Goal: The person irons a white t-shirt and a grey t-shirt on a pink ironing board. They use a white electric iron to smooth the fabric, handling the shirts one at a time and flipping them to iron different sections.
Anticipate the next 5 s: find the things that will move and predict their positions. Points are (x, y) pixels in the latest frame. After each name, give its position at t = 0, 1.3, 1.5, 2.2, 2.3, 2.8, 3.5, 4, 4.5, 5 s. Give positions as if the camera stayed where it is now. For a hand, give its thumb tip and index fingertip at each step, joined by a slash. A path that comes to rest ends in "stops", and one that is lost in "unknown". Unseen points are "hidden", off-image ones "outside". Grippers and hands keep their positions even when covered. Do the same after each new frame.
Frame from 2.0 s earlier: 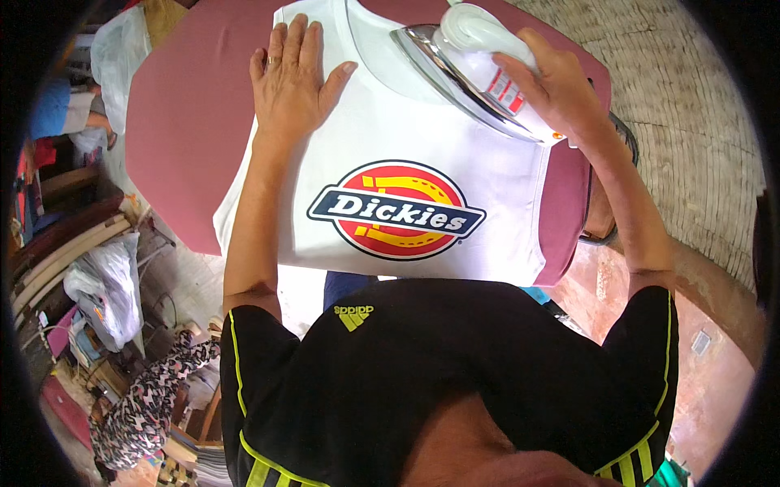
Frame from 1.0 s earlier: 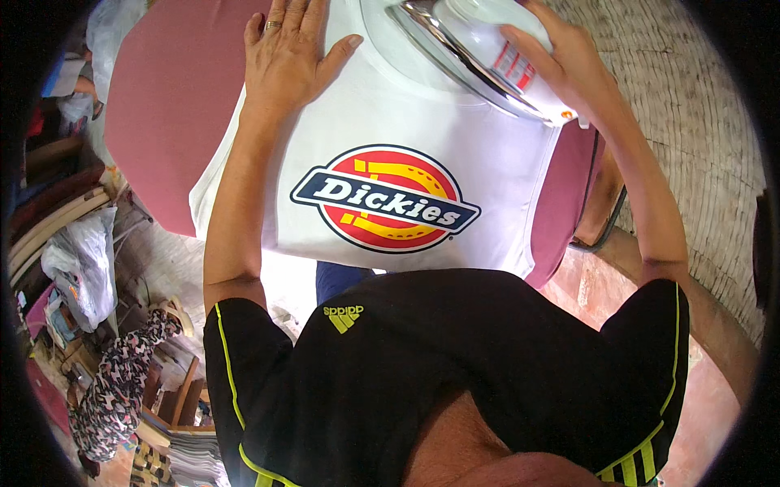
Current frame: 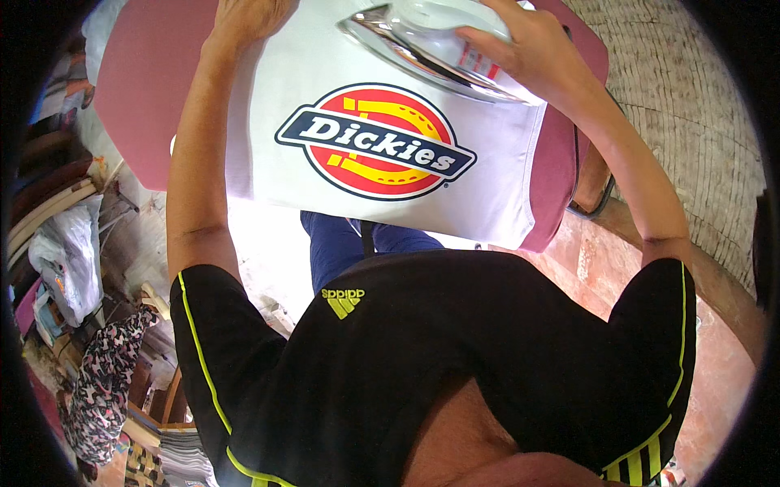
white electric iron: (441, 49) (450, 42) (551, 90) (535, 91) (540, 99) (546, 78) (544, 149) (537, 160) (507, 45) outside
white sleeveless Dickies t-shirt: (378, 122) (382, 116) (391, 112) (398, 111) (398, 111) (398, 111) (398, 111) (381, 111) (375, 113) (345, 106)
left hand: outside outside outside (380, 59)/(377, 4) (385, 59)/(379, 4) (386, 62)/(377, 3) (362, 96)/(330, 40) (244, 124)/(204, 98) (216, 111)/(192, 107) (213, 119)/(200, 126)
right hand: (464, 40)/(477, 22) (469, 41)/(476, 12) (581, 86)/(585, 78) (549, 84)/(565, 78) (558, 96)/(574, 89) (578, 54)/(593, 69) (573, 138)/(579, 147) (563, 152)/(571, 154) (533, 18)/(531, 15) outside

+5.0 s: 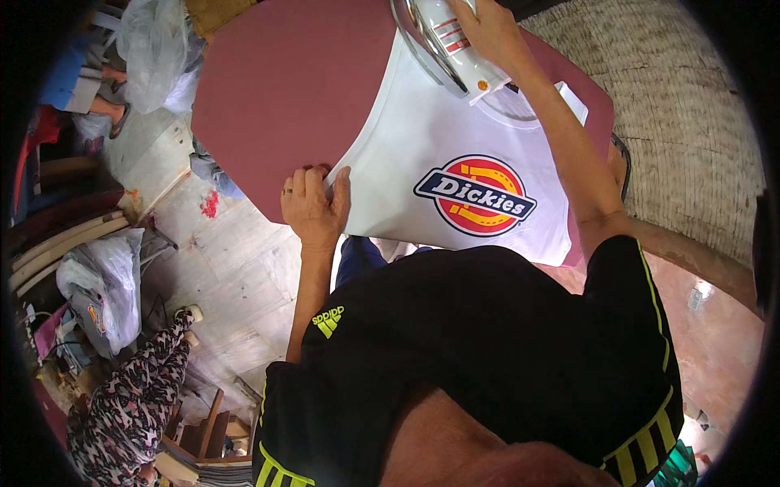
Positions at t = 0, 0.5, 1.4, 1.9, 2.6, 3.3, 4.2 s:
white electric iron: (448, 43) (408, 97) (418, 130) (550, 119) (520, 127) (624, 200) (611, 240)
left hand: (343, 168)/(328, 172) (333, 169)/(321, 172) (479, 205)/(473, 191) (560, 259)/(566, 243) (441, 178)/(403, 133) (368, 167)/(339, 132) (331, 196)/(303, 178)
right hand: (453, 3)/(466, 2) (435, 90)/(432, 76) (390, 100)/(394, 76) (564, 108)/(562, 95) (523, 126)/(524, 102) (643, 180)/(635, 188) (548, 263)/(548, 260)

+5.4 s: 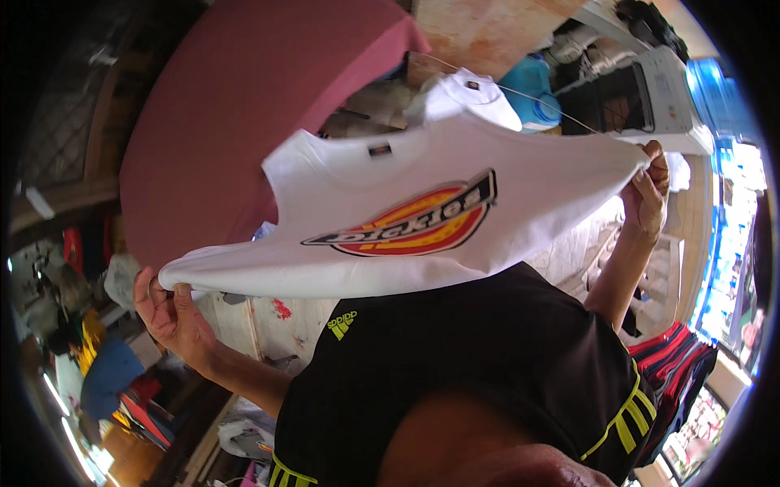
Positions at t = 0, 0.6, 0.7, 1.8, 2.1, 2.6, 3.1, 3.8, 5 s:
white sleeveless Dickies t-shirt: (408, 213) (497, 89) (497, 90) (453, 120) stops
grey sleeveless Dickies t-shirt: hidden hidden hidden hidden hidden (215, 255) (229, 241) (182, 303) (89, 204)
left hand: (177, 282)/(148, 266) (349, 67)/(348, 64) (351, 71)/(350, 68) (387, 222)/(373, 216) (336, 266)/(329, 266) (245, 280)/(248, 280) (242, 266)/(249, 269) (201, 324)/(203, 317) (93, 364)/(82, 371)
right hand: (636, 171)/(640, 149) (612, 138)/(613, 134) (610, 142)/(611, 138) (449, 204)/(444, 195) (358, 181)/(345, 179) (217, 190)/(209, 178) (229, 172)/(215, 157) (219, 173)/(207, 159) (90, 87)/(69, 100)

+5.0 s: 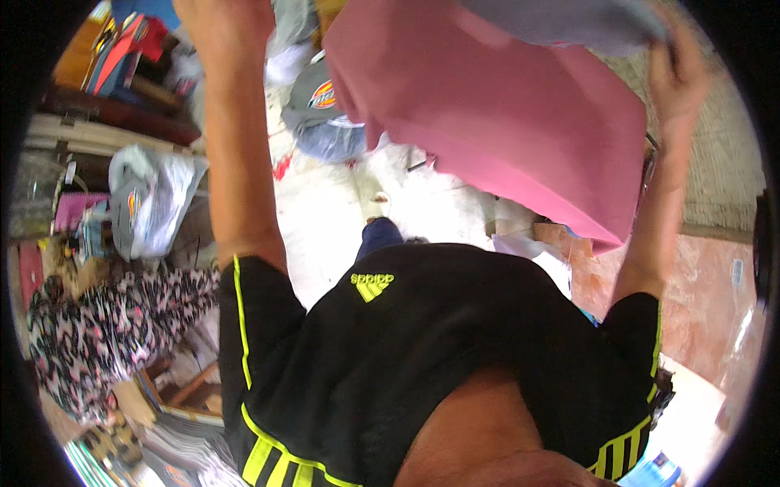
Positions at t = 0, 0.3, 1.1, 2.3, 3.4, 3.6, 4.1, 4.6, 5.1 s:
grey sleeveless Dickies t-shirt: (567, 22) (457, 78) (455, 58) (445, 42) (495, 117) (500, 120) (461, 70) (479, 59) (444, 28)
left hand: outside (350, 113)/(342, 129) outside (381, 48)/(355, 26) (499, 130)/(502, 104) (506, 131)/(512, 109) (492, 125)/(492, 107) (489, 108)/(496, 89) (441, 84)/(442, 71)
right hand: (643, 43)/(641, 18) (520, 159)/(518, 143) (545, 71)/(551, 70) (532, 103)/(536, 89) (496, 125)/(502, 114) (499, 126)/(507, 114) (504, 125)/(518, 106) (496, 114)/(507, 99) (462, 72)/(452, 55)

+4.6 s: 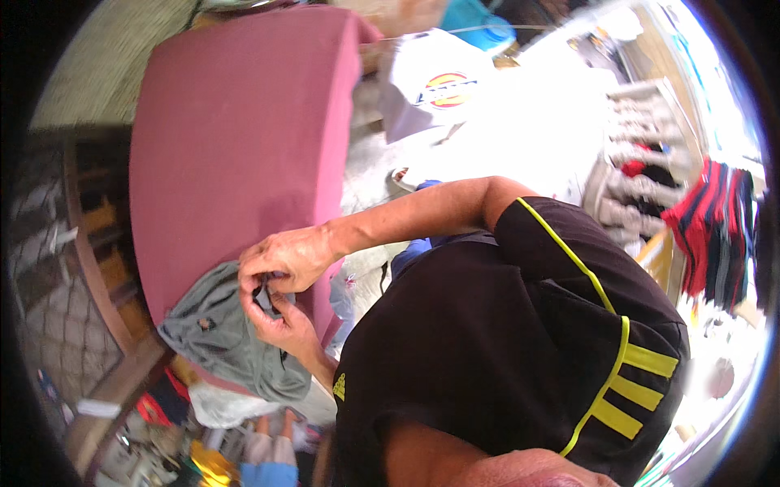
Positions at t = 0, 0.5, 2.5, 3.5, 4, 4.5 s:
grey sleeveless Dickies t-shirt: (234, 335) (223, 362) outside (417, 408) (413, 430) (445, 443)
left hand: (269, 288)/(244, 282) (287, 380)/(279, 391) outside (393, 409)/(396, 432) (412, 472)/outside outside
right hand: (273, 287)/(253, 291) (243, 300)/(233, 319) outside (375, 420)/(384, 416) (386, 444)/(382, 445) (370, 325)/(363, 348)

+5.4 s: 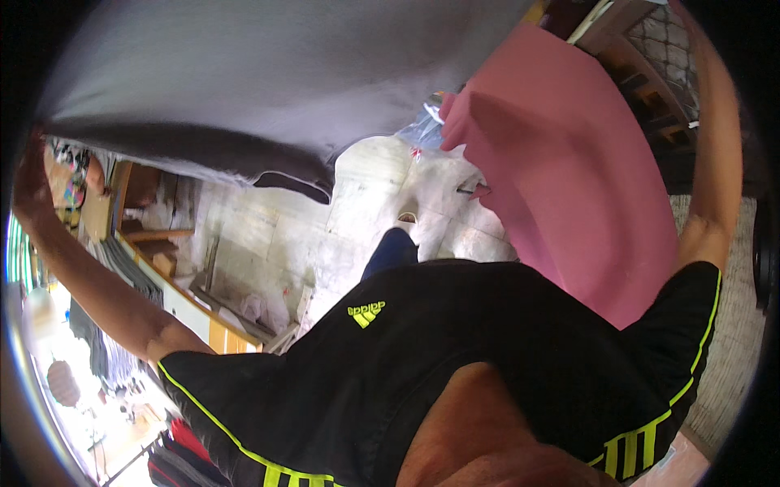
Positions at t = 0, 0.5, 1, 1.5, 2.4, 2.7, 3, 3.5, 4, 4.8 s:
grey sleeveless Dickies t-shirt: (313, 40) outside (583, 144) (565, 151) (585, 218) (574, 198) (579, 201) (573, 193) (583, 178) (580, 162)

